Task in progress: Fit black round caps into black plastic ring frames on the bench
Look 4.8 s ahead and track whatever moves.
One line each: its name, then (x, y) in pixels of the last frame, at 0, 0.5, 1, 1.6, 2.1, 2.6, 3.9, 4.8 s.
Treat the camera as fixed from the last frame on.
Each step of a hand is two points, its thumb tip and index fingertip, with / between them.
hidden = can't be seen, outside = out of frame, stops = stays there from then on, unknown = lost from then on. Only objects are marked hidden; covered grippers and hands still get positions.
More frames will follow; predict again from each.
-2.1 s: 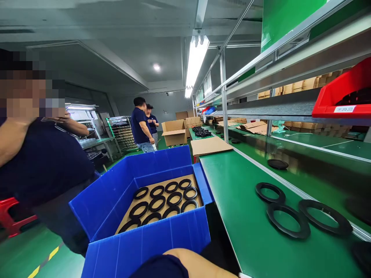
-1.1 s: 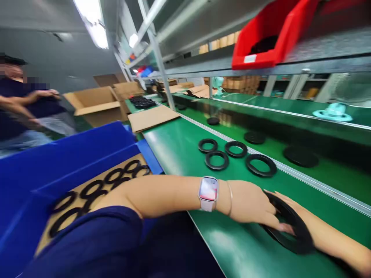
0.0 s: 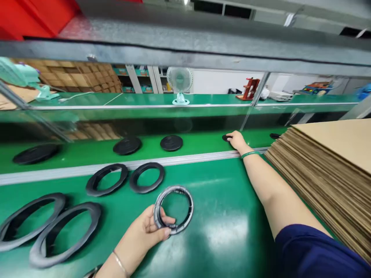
black plastic ring frame: (173, 209) (167, 200) (162, 199) (165, 199) (165, 201) (166, 200) (166, 206) (200, 138)
black round cap: (227, 137) (193, 152) (161, 192) (167, 193) (168, 196) (168, 198) (167, 205) (200, 137)
black plastic ring frame: (147, 178) (147, 178) (147, 178) (147, 178) (147, 178) (147, 178) (147, 178) (153, 189)
left hand: (173, 228)/(164, 215) (172, 223)/(158, 216) (173, 218)/(158, 205) (172, 221)/(156, 209) (174, 222)/(157, 210) (175, 219)/(158, 208) (160, 208)/(156, 205) (151, 210)/(154, 194)
right hand: (228, 138)/(228, 135) (197, 148)/(199, 147) (169, 199)/(172, 201) (169, 201)/(172, 205) (170, 203)/(169, 203) (170, 203)/(163, 197) (164, 211)/(164, 191) (185, 165)/(183, 154)

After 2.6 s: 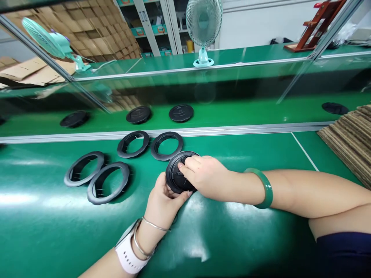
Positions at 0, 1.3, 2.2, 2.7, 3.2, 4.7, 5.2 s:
black plastic ring frame: (183, 172) (183, 178) (225, 106) stops
black round cap: (184, 173) (184, 178) (225, 105) stops
black plastic ring frame: (167, 145) (167, 145) (173, 159) (182, 168) (193, 177) (179, 169) (180, 169)
black round cap: (334, 108) (334, 108) (334, 108) (309, 108) (290, 108) (179, 168) (180, 169)
left hand: (193, 190)/(177, 177) (179, 179)/(175, 174) (171, 177)/(173, 164) unknown
right hand: (188, 175)/(181, 168) (182, 181)/(182, 163) (205, 139)/(203, 126) unknown

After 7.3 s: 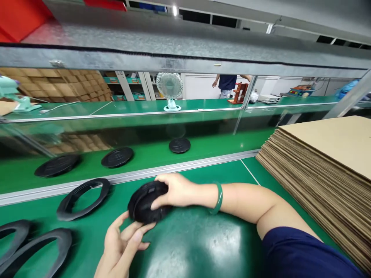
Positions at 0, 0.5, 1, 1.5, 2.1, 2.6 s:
black plastic ring frame: (150, 202) (205, 150) stops
black round cap: (150, 202) (204, 150) stops
black plastic ring frame: (36, 256) (36, 256) (36, 256) (36, 256) (36, 256) outside
left hand: (139, 224)/(131, 211) (150, 227)/(141, 211) (154, 234)/(150, 217) (155, 235)/(157, 225) (131, 229)/(131, 213) (126, 221)/(109, 204)
right hand: (152, 205)/(155, 189) (185, 155)/(183, 146) (182, 162)/(177, 149) (176, 169)/(175, 170) (178, 170)/(177, 171) (176, 171)/(177, 172)

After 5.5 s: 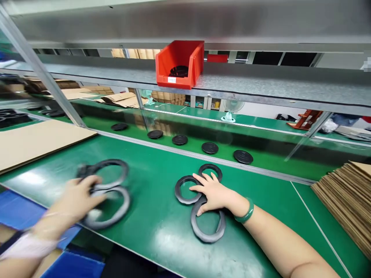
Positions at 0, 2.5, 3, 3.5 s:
black plastic ring frame: (189, 190) (175, 197) stops
black plastic ring frame: (208, 222) (199, 224) stops
bunch of black ring frames: (104, 193) (172, 163) stops
bunch of black ring frames: hidden hidden outside (4, 216)
left hand: (114, 191)/(115, 180) outside unknown

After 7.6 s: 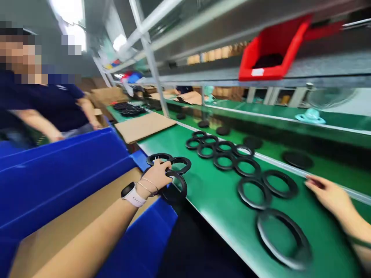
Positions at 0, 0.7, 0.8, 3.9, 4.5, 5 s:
bunch of black ring frames: (169, 173) (219, 179) stops
left hand: (168, 181)/(169, 173) (210, 184)/(203, 167) (175, 174)/(169, 168) unknown

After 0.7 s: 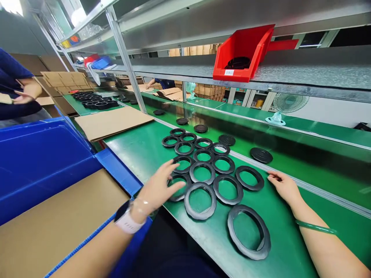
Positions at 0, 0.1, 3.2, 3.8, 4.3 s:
left hand: (182, 182)/(177, 165) (144, 174)/(139, 168) unknown

